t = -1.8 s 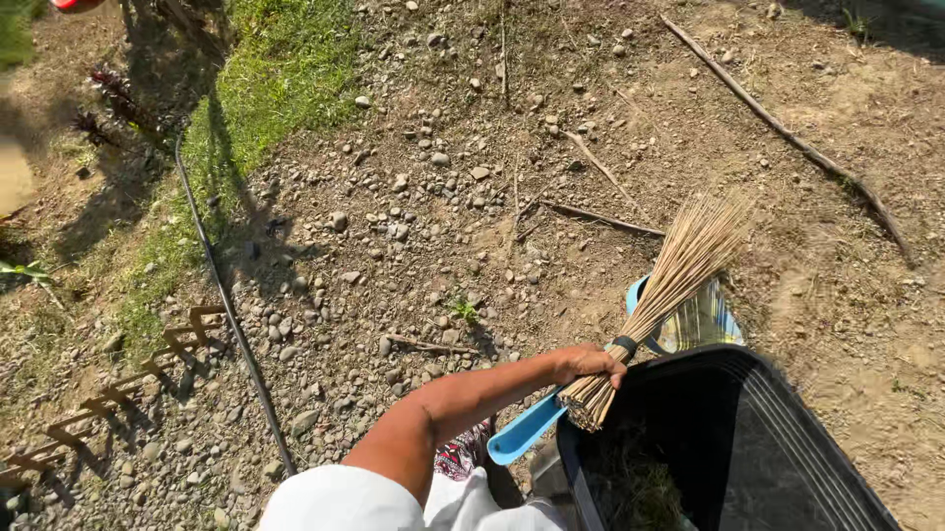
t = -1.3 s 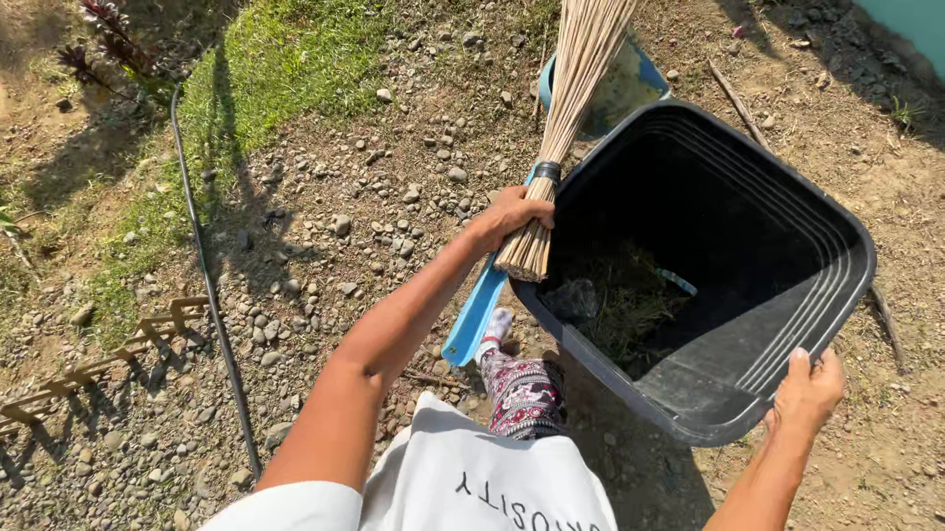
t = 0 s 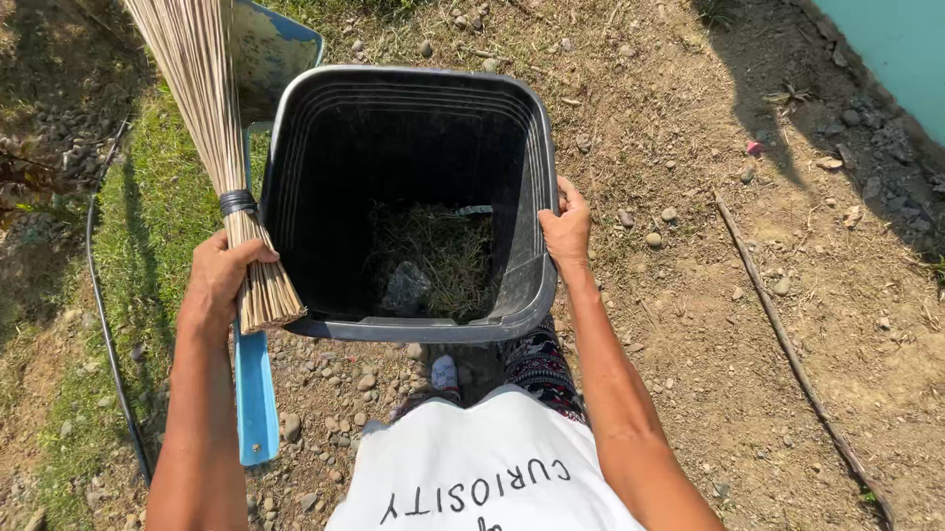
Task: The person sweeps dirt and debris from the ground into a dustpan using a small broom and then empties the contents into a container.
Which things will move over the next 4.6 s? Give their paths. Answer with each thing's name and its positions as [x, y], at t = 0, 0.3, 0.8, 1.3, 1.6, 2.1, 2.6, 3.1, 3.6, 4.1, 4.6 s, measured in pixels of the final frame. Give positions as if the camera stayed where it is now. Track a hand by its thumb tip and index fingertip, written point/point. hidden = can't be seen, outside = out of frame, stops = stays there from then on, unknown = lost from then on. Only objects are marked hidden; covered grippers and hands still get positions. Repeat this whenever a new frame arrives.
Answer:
stick broom: [219, 145] outside outside outside outside outside outside [293, 10] [95, 37] [162, 120] [108, 122]
blue long-handled dustpan: [258, 125] outside outside outside outside outside outside [336, 72] [306, 100] [286, 120] [266, 123]
black plastic bin: [413, 207] [482, 80] outside outside outside [718, 159] [718, 159] hidden hidden hidden hidden
left hand: [269, 255]/[262, 245] [362, 89]/[356, 80] outside outside outside outside [436, 38]/[438, 47] [307, 59]/[309, 54] [75, 83]/[75, 72] [71, 156]/[109, 133] [98, 157]/[111, 163]
right hand: [543, 210]/[551, 174] [605, 99]/[614, 68] [768, 21]/[793, 3] [836, 19]/[864, 5] [847, 26]/[870, 16] [771, 17]/[739, 47] [416, 48]/[394, 44] [346, 135]/[333, 146] [306, 142]/[310, 150] [297, 133]/[295, 147] [280, 148]/[287, 159]

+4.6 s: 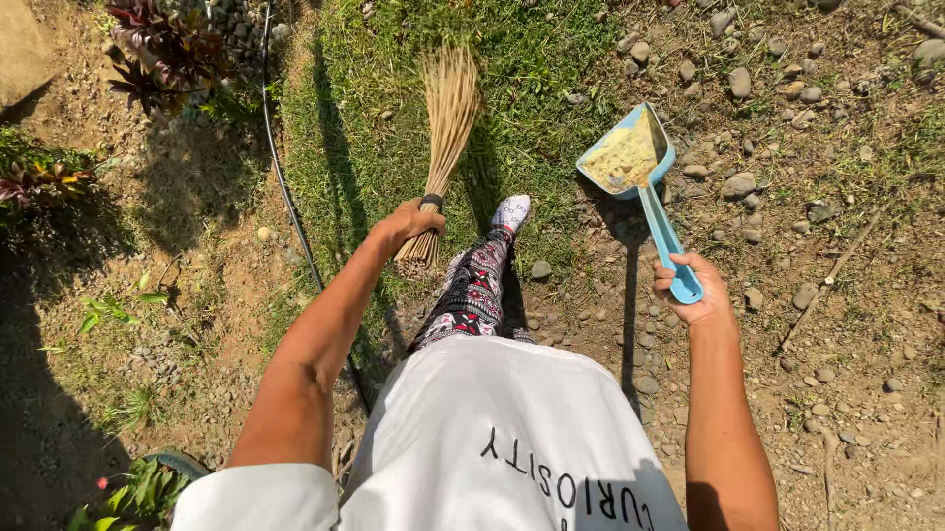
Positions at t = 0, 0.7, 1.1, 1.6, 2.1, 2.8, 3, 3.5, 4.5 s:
stick broom: [442, 162] [347, 199] [455, 278] [379, 196] [302, 152] [310, 133] [266, 47] [346, 143] [237, 31]
blue long-handled dustpan: [644, 189] [570, 229] [564, 224] [524, 196] [519, 203] [532, 194] [536, 179] [485, 126] outside
left hand: [444, 229]/[436, 214] [370, 261]/[363, 243] [353, 366]/[378, 309] [359, 270]/[366, 262] [268, 246]/[273, 211] [241, 238]/[247, 186] [277, 122]/[277, 97] [247, 220]/[269, 173] [213, 147]/[204, 105]
right hand: [678, 256]/[664, 252] [615, 271]/[601, 268] [614, 254]/[594, 248] [566, 233]/[551, 226] [563, 251]/[547, 235] [592, 238]/[567, 234] [590, 233]/[567, 227] [531, 193]/[514, 190] [453, 53]/[445, 57]

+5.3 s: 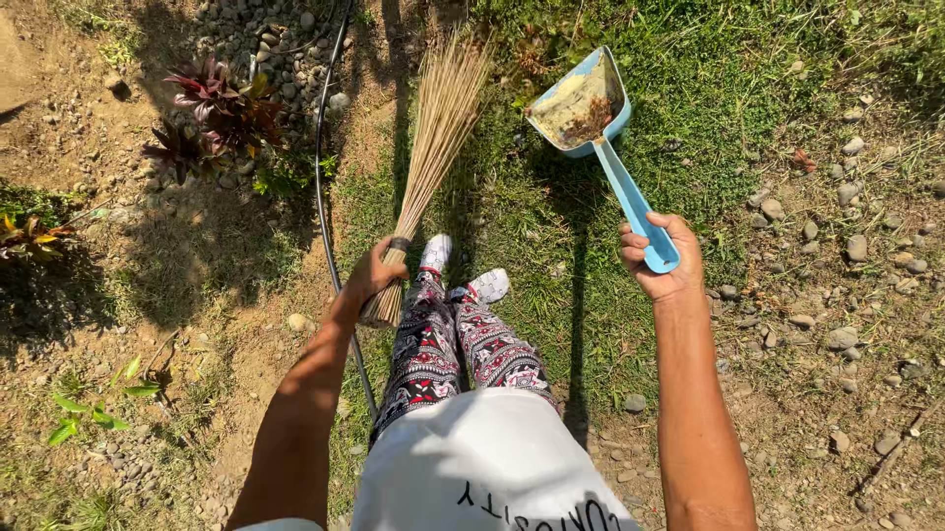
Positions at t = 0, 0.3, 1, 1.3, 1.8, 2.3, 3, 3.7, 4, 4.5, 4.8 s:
stick broom: [424, 177] [492, 194] [502, 158] [505, 188] [408, 109] [492, 181] [523, 176] [559, 177] [419, 171] [579, 111] [501, 88]
blue long-handled dustpan: [600, 145] [615, 155] [609, 129] [641, 128] [647, 144] [645, 140] [651, 142] [838, 207] [736, 226] [689, 222] [700, 229]
left hand: [412, 269]/[408, 232] [413, 306]/[418, 256] [427, 272]/[433, 219] [401, 294]/[420, 231] [362, 211]/[370, 165] [371, 291]/[394, 224] [413, 277]/[435, 218] [376, 274]/[417, 208] [278, 256]/[314, 190] [384, 191]/[452, 118] [397, 110]/[440, 99]
right hand: [654, 217]/[635, 210] [669, 207]/[645, 201] [655, 173]/[631, 165] [674, 194]/[656, 183] [676, 201]/[661, 191] [680, 214]/[662, 203] [683, 189]/[663, 181] [827, 359]/[803, 326] [747, 349]/[721, 314] [718, 324]/[688, 293] [721, 335]/[691, 301]

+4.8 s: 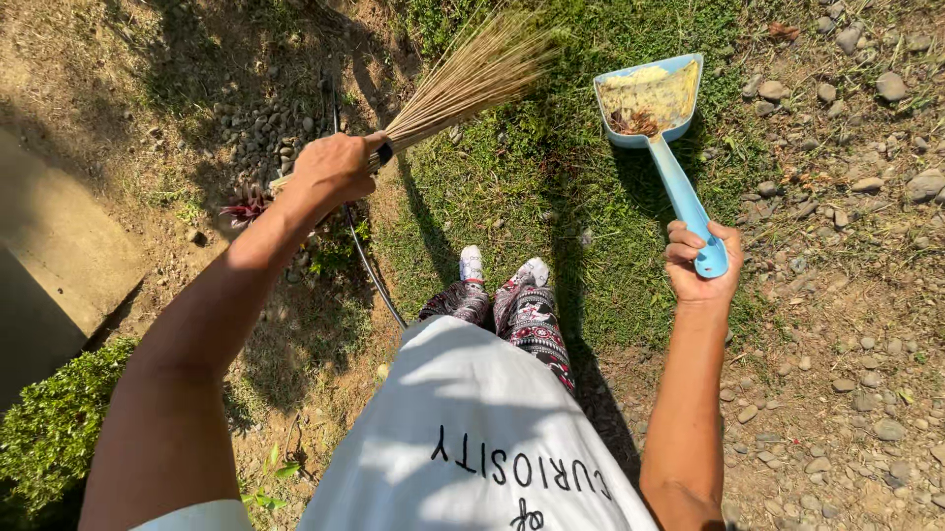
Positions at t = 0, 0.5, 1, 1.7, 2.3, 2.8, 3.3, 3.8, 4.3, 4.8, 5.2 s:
stick broom: [428, 111] [400, 128] [397, 158] [399, 166] [366, 157] [388, 172] [374, 191] [457, 253] [522, 276] [530, 294] [373, 307]
blue long-handled dustpan: [657, 143] [693, 142] [609, 78] [579, 42] [574, 58] [604, 50] [673, 96] [757, 173] [738, 182] [707, 203] [705, 223]
left hand: [359, 163]/[388, 140] [330, 245]/[326, 185] [392, 222]/[381, 206] [383, 214]/[393, 222] [367, 183]/[377, 185] [379, 233]/[387, 222] [347, 249]/[356, 233] [428, 297]/[435, 286] [497, 325]/[494, 314] [507, 346]/[508, 334] [392, 323]/[359, 307]
right hand: [718, 226]/[683, 208] [733, 234]/[700, 220] [680, 196]/[652, 181] [660, 137]/[631, 129] [655, 149]/[628, 137] [680, 157]/[652, 142] [742, 208]/[707, 188] [825, 294]/[789, 266] [820, 277]/[778, 257] [807, 284]/[757, 257] [824, 300]/[767, 274]

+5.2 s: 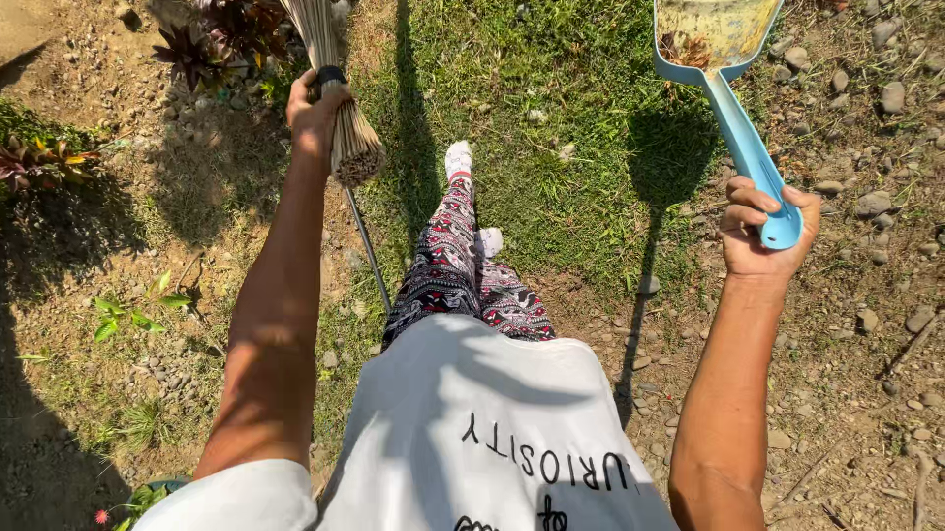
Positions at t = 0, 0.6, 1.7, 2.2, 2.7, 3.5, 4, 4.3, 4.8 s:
stick broom: [325, 66] [429, 82] [543, 132] [423, 9] [590, 111] [824, 140] [916, 36] outside outside
blue long-handled dustpan: [716, 84] [698, 116] [826, 228] [798, 286] [821, 259] [872, 299] [901, 283] outside outside
left hand: [342, 91]/[308, 66] [412, 110]/[422, 114] [463, 209]/[466, 163] [435, 117]/[413, 75] [525, 151]/[524, 134] [778, 121]/[762, 126] outside/[869, 3] outside outside
right hand: [793, 190]/[748, 161] [796, 207]/[740, 175] [836, 358]/[804, 327] [772, 363]/[758, 350] [791, 349]/[776, 337] [791, 366]/[780, 348] [809, 344]/[803, 324] [869, 296]/[863, 277] outside/[932, 197]

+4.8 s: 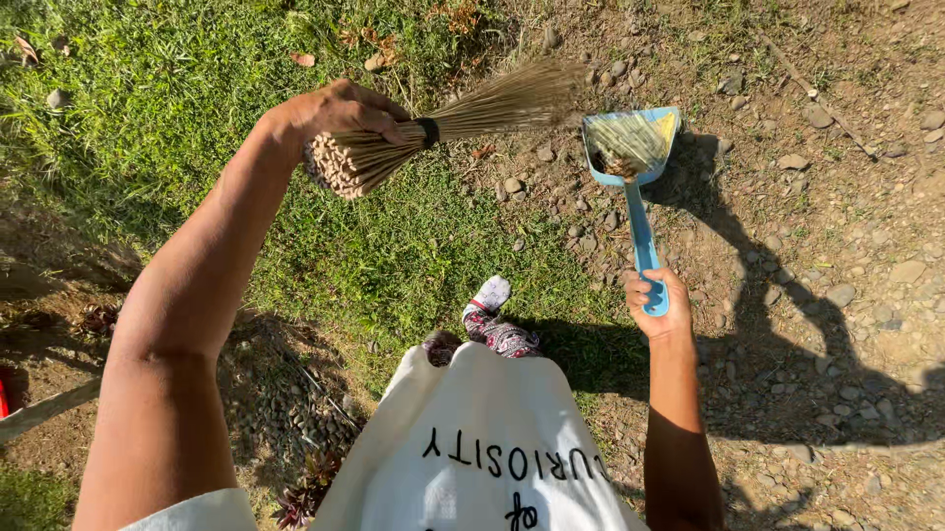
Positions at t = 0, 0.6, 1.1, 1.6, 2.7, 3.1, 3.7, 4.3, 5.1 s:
stick broom: [450, 122] outside outside outside [318, 12] [382, 87] [427, 146] [556, 138] [499, 178]
blue long-handled dustpan: [632, 184] [530, 81] [483, 38] [471, 18] [557, 38] [604, 42] [603, 41] [598, 52] [593, 89]
left hand: [396, 131]/[407, 114] [283, 48]/[274, 40] [175, 49]/[215, 20] [306, 15]/[322, 6] [237, 115]/[248, 86] [385, 151]/[381, 153] [398, 264]/[388, 240] [535, 213]/[530, 196] [527, 238]/[515, 222]
right hand: [650, 270]/[641, 268] [563, 140]/[558, 143] [504, 81]/[506, 89] [498, 44]/[492, 55] [622, 52]/[599, 71] [651, 54]/[640, 72] [643, 32]/[629, 48] [628, 43]/[623, 55] [619, 106]/[616, 113]

